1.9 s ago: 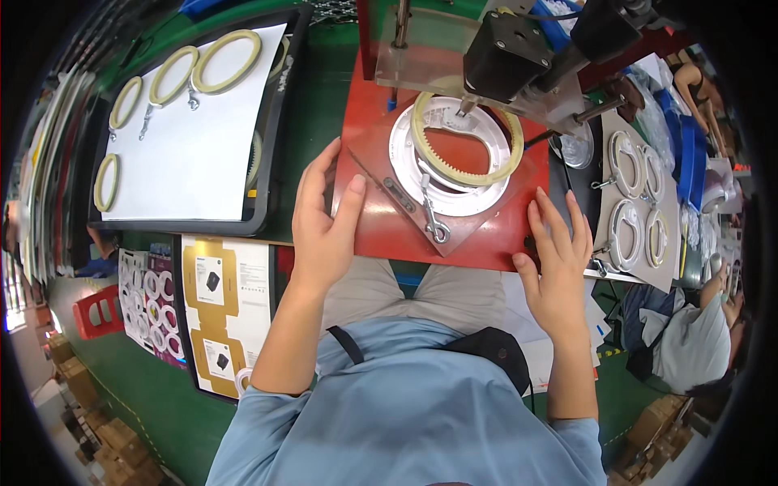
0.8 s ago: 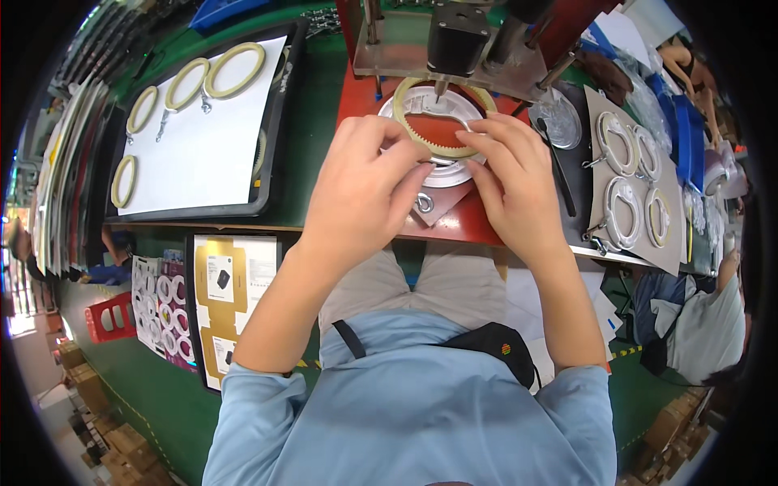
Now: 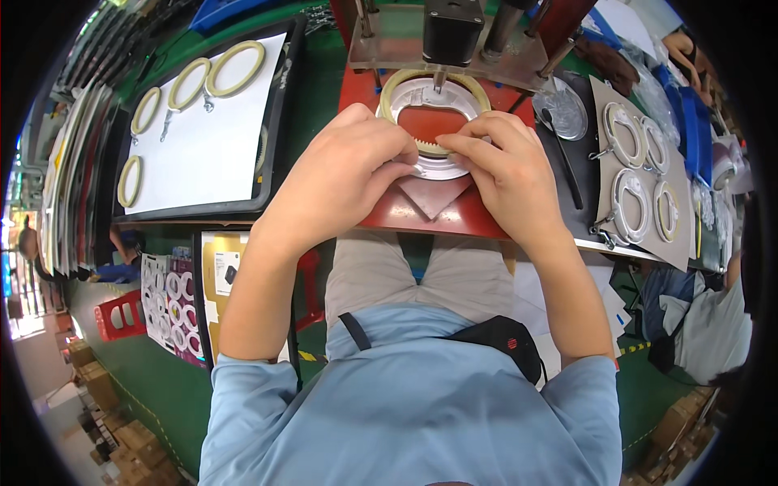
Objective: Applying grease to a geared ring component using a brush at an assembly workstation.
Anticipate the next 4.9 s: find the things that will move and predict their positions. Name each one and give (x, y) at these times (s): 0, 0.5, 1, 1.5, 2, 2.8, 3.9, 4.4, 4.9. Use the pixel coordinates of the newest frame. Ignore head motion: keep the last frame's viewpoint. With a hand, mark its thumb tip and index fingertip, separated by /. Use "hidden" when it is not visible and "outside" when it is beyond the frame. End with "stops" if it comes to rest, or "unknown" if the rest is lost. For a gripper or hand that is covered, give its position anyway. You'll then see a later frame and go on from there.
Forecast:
yellowish geared ring with metal clasp: (434, 112) (439, 110) (443, 111) (444, 123) (439, 125) (442, 128) (435, 126) (435, 123) (463, 168)
white round plastic housing: (432, 129) (432, 129) (432, 129) (432, 129) (434, 129) (434, 132) (431, 129) (434, 124) (458, 168)
left hand: (399, 168)/(403, 157) (398, 167)/(395, 159) (400, 185)/(406, 160) (390, 187)/(396, 156) (394, 126)/(385, 111) (393, 115)/(400, 102) (397, 108)/(375, 93) (398, 112)/(369, 103) (417, 166)/(409, 146)
right hand: (465, 156)/(452, 143) (459, 156)/(452, 139) (464, 160)/(457, 140) (445, 173)/(439, 154) (438, 172)/(435, 157) (454, 146)/(453, 118) (612, 5)/outside unknown

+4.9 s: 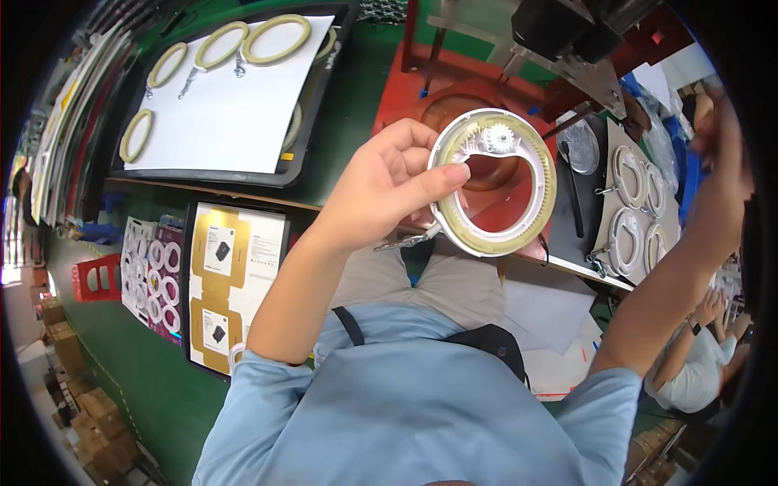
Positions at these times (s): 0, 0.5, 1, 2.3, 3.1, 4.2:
yellowish geared ring with metal clasp: (492, 182) (432, 189) (429, 187) (456, 211) (459, 215) (445, 217)
white round plastic housing: (492, 182) (457, 186) (451, 183) (461, 206) (462, 212) (455, 217)
black grease brush: (574, 190) (570, 181) (592, 151) (592, 189) (556, 183) (574, 185)
left hand: (461, 174)/(450, 154) (408, 165)/(421, 150) (401, 165)/(414, 150) (426, 183)/(433, 163) (426, 191)/(433, 166) (444, 212)/(442, 170)

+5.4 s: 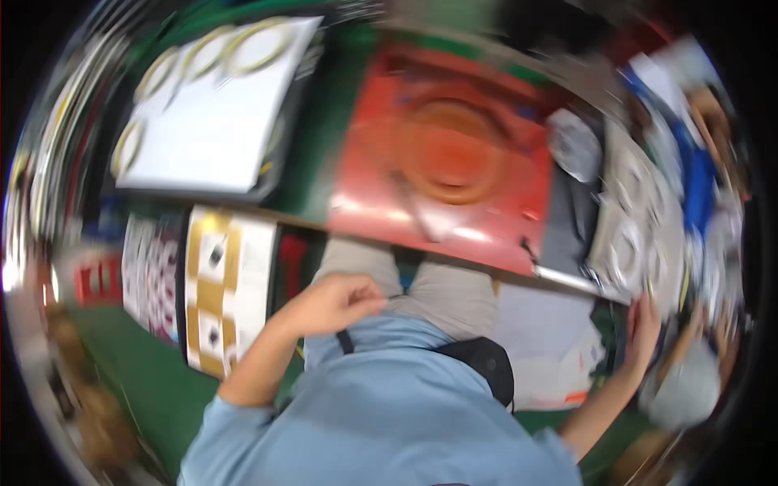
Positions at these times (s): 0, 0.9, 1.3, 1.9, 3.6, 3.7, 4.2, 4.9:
black grease brush: (575, 200) (575, 200) (575, 200) (575, 200) (575, 200) (575, 200) (575, 200) (573, 181)
white round plastic housing: hidden (252, 356) (252, 278) (451, 158) (457, 150) stops
yellowish geared ring with metal clasp: (258, 47) (258, 47) (258, 47) (263, 47) (443, 266) (462, 276) (504, 288) (479, 346)
left hand: (381, 307)/(376, 302) (272, 342)/(259, 351) (247, 300)/(246, 288) (234, 57)/(219, 57) (377, 264)/(384, 218) (392, 291)/(410, 253) (430, 289)/(452, 255) (415, 295)/(431, 270)
right hand: (646, 293)/(639, 305) (386, 280)/(383, 281) (369, 297)/(361, 278) (461, 205)/(446, 168) (458, 263)/(453, 256) (474, 283)/(485, 263) (568, 313)/(551, 257) (573, 207)/(587, 206)

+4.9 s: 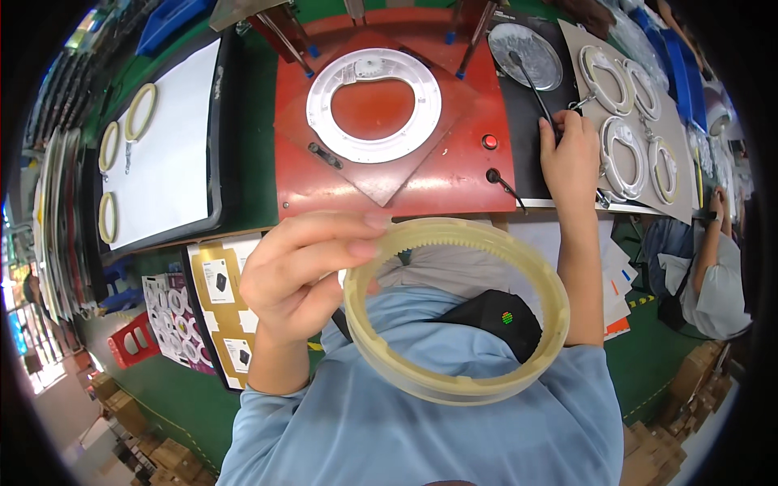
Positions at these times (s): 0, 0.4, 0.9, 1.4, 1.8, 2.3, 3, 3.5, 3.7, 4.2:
black grease brush: (536, 95) (559, 88) (556, 55) (557, 70) (572, 119) (440, 222) (518, 289) (577, 84) (544, 99) (525, 92)
yellowish geared ring with metal clasp: (456, 310) (429, 274) (406, 215) (410, 221) (423, 273) (410, 298) (423, 301) (404, 278) (398, 260) (378, 162)
left hand: (368, 272)/(366, 243) (354, 246)/(352, 215) (346, 214)/(345, 185) (345, 214)/(350, 186) (332, 241)/(342, 212) (323, 253)/(324, 228) (354, 291)/(370, 268) (321, 274)/(328, 246) (312, 258)/(311, 225) (312, 172)/(298, 153)
right hand: (546, 123)/(562, 118) (571, 118)/(578, 120) (571, 75)/(572, 73) (576, 88)/(577, 89) (618, 162)/(600, 144) (538, 239)/(518, 217) (603, 326)/(589, 281) (612, 137)/(591, 118) (563, 132)/(563, 119) (547, 127)/(551, 119)

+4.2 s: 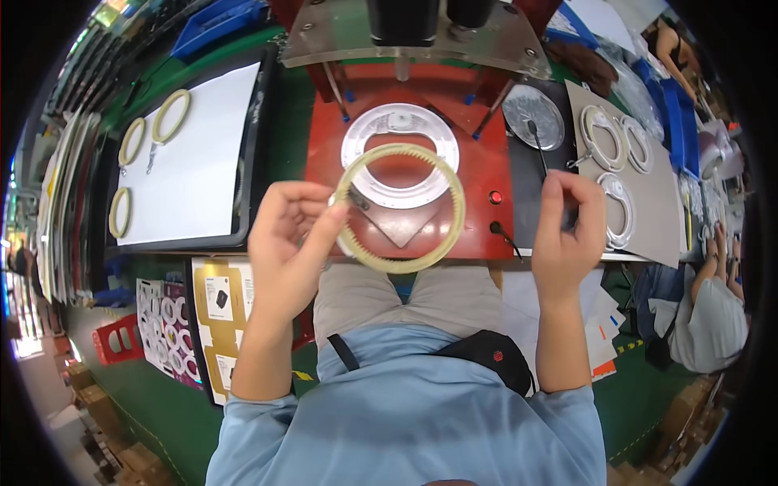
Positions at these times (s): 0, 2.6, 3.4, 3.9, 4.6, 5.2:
yellowish geared ring with metal clasp: (400, 208) (396, 133) (413, 132) (413, 132) (407, 133) (402, 135)
left hand: (340, 209)/(328, 190) (412, 163)/(397, 132) (328, 198)/(315, 169) (329, 197)/(311, 167) (389, 194)/(390, 184) (366, 196)/(367, 186)
right hand: (544, 185)/(548, 178) (611, 47)/(603, 36) (499, 239)/(502, 197) (481, 198)/(486, 188) (445, 173)/(438, 159) (424, 181)/(417, 164)

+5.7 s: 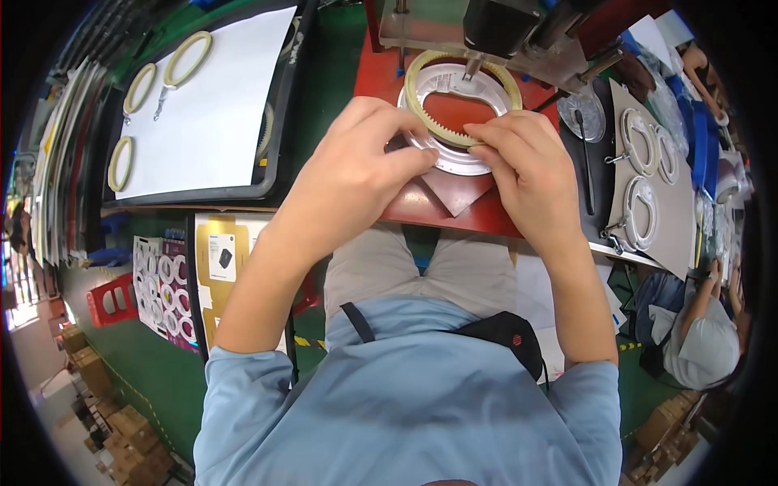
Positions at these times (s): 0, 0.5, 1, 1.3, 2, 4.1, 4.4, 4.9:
black grease brush: (586, 160) (586, 160) (586, 160) (586, 160) (586, 160) (586, 160) (588, 154) (594, 136)
white round plastic housing: (455, 120) (455, 120) (455, 120) (460, 116) (461, 119) (483, 185) (461, 181) (444, 172)
yellowish geared ring with metal clasp: (463, 98) (467, 99) (465, 113) (464, 113) (463, 115) (484, 185) (461, 181) (445, 172)
left hand: (413, 166)/(427, 154) (418, 172)/(433, 149) (404, 162)/(415, 137) (420, 113)/(406, 93) (419, 98)/(421, 84) (422, 168)/(438, 152) (397, 169)/(416, 147) (379, 153)/(404, 142)
right hand: (483, 152)/(481, 132) (489, 152)/(483, 130) (468, 165)/(465, 147) (464, 164)/(461, 148) (472, 168)/(461, 140) (694, 105)/(680, 90) (583, 171)/(596, 158) (591, 163)/(600, 165)

